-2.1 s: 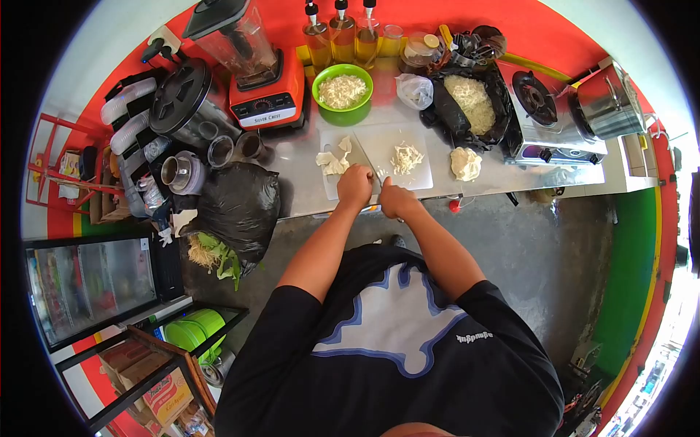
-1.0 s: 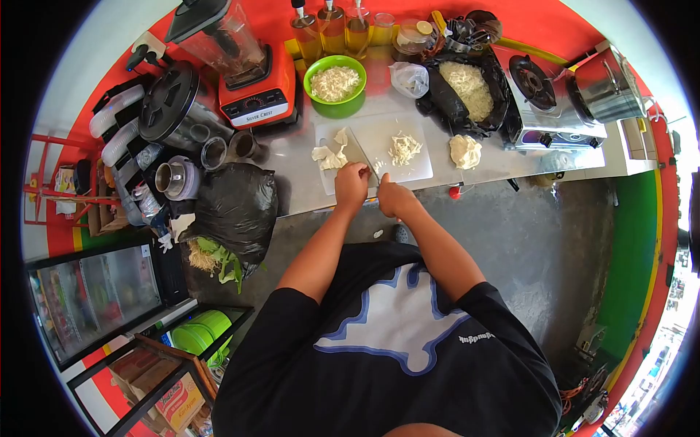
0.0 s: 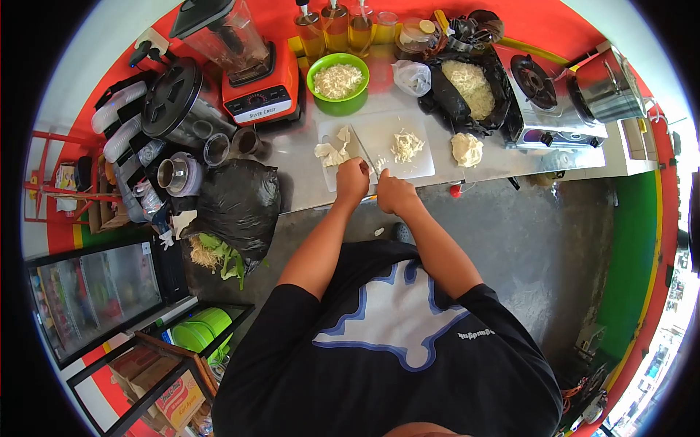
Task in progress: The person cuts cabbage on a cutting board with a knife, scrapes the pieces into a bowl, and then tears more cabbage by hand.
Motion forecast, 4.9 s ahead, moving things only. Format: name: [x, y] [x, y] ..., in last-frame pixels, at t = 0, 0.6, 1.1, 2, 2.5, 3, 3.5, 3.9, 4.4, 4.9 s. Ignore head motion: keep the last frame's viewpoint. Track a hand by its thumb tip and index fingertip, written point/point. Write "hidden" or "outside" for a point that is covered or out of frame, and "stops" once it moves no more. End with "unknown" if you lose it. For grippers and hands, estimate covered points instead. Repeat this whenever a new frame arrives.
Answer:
kitchen knife: [370, 161] [370, 163] [395, 150] [380, 152] [378, 151] stops
left hand: [365, 167]/[367, 167] [369, 166]/[370, 166] [380, 158]/[380, 159] [376, 158]/[376, 159] [376, 156]/[376, 159] [375, 159]/[375, 160] [374, 166]/[374, 165] [373, 169]/[374, 169] [376, 164]/[375, 165] [372, 163]/[374, 165]
right hand: [385, 193]/[389, 179] [389, 193]/[391, 181] [403, 182]/[410, 173] [394, 184]/[397, 173] [391, 182]/[394, 171] [391, 183]/[394, 171] [391, 186]/[393, 171] [391, 185]/[392, 170] [392, 189]/[394, 176] [389, 184]/[392, 173]

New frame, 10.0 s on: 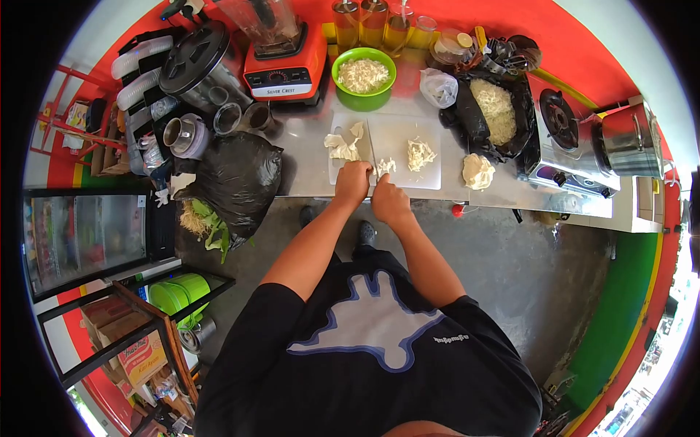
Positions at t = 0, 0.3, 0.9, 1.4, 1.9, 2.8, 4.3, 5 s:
kitchen knife: [374, 160] [373, 159] [372, 159] [373, 158] [372, 160] [370, 162] [369, 163] [359, 176]
folded cabbage leaf piece: [372, 169] [371, 168] [371, 168] [371, 168] [371, 169] [370, 169] [369, 171] [340, 175]
left hand: [367, 168]/[369, 170] [368, 167]/[368, 168] [368, 168]/[369, 168] [366, 169]/[368, 171] [366, 167]/[369, 168] [366, 169]/[367, 170] [365, 169]/[366, 170] [343, 177]/[343, 166]
right hand: [380, 190]/[385, 184] [377, 189]/[384, 181] [375, 190]/[384, 182] [376, 186]/[384, 178] [377, 191]/[385, 182] [374, 192]/[381, 185] [371, 196]/[379, 189] [381, 207]/[384, 191]

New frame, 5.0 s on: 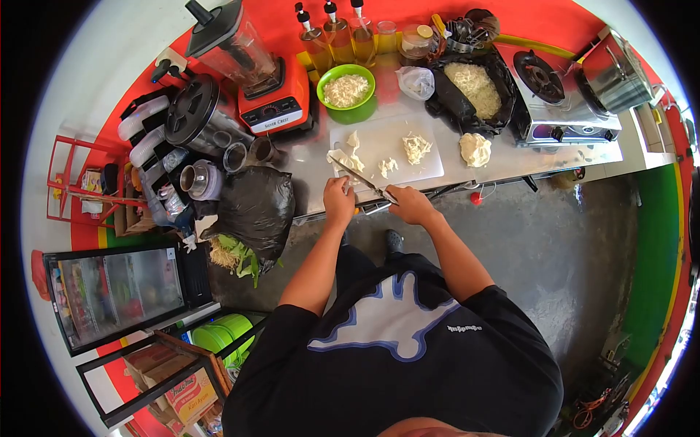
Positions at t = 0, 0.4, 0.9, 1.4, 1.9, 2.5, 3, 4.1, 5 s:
kitchen knife: [364, 181] [390, 164] [391, 165] [386, 161] [387, 155] [396, 156] [406, 150] [400, 154] [395, 162]
folded cabbage leaf piece: [348, 185] [380, 172] [389, 170] [388, 170] [383, 173] hidden hidden hidden hidden
long cabbage leaf strip: [351, 160] [351, 160] [351, 160] [351, 160] [351, 160] [351, 160] [356, 163] [375, 162] [388, 165]
left hand: [350, 185]/[348, 176] [377, 172]/[377, 167] [388, 169]/[387, 171] [386, 169]/[384, 170] [378, 172]/[380, 172] [369, 182]/[372, 173] [358, 165]/[359, 158] [366, 173]/[366, 158] [387, 167]/[388, 160]
right hand: [392, 205]/[391, 189] [406, 195]/[409, 182] [405, 192]/[412, 185] [405, 189]/[408, 181] [399, 181]/[404, 174] [406, 187]/[414, 179] [416, 177]/[423, 169] [416, 180]/[422, 171] [408, 194]/[413, 186]

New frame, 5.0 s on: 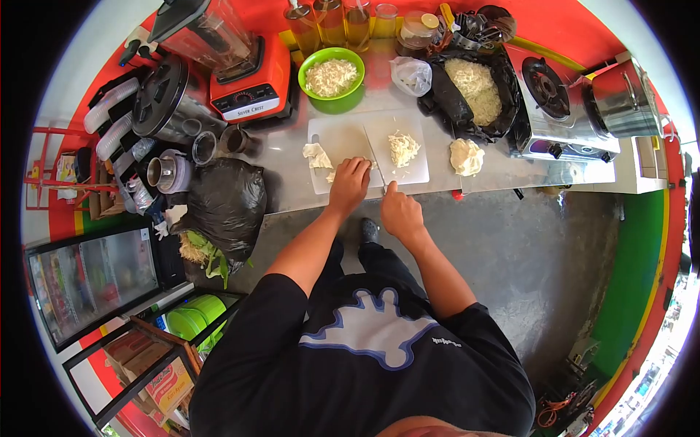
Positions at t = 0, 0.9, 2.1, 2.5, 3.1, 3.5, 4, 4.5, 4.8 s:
kitchen knife: [377, 164] [374, 158] [370, 153] [370, 161] [369, 157] [368, 155] [367, 161] [366, 160] [364, 155]
right hand: [388, 200]/[395, 192] [386, 195]/[393, 181] [382, 183]/[387, 178] [379, 192]/[384, 184] [378, 190]/[385, 178] [377, 190]/[385, 180] [373, 195]/[379, 186] [375, 196]/[381, 186] [373, 189]/[379, 179]

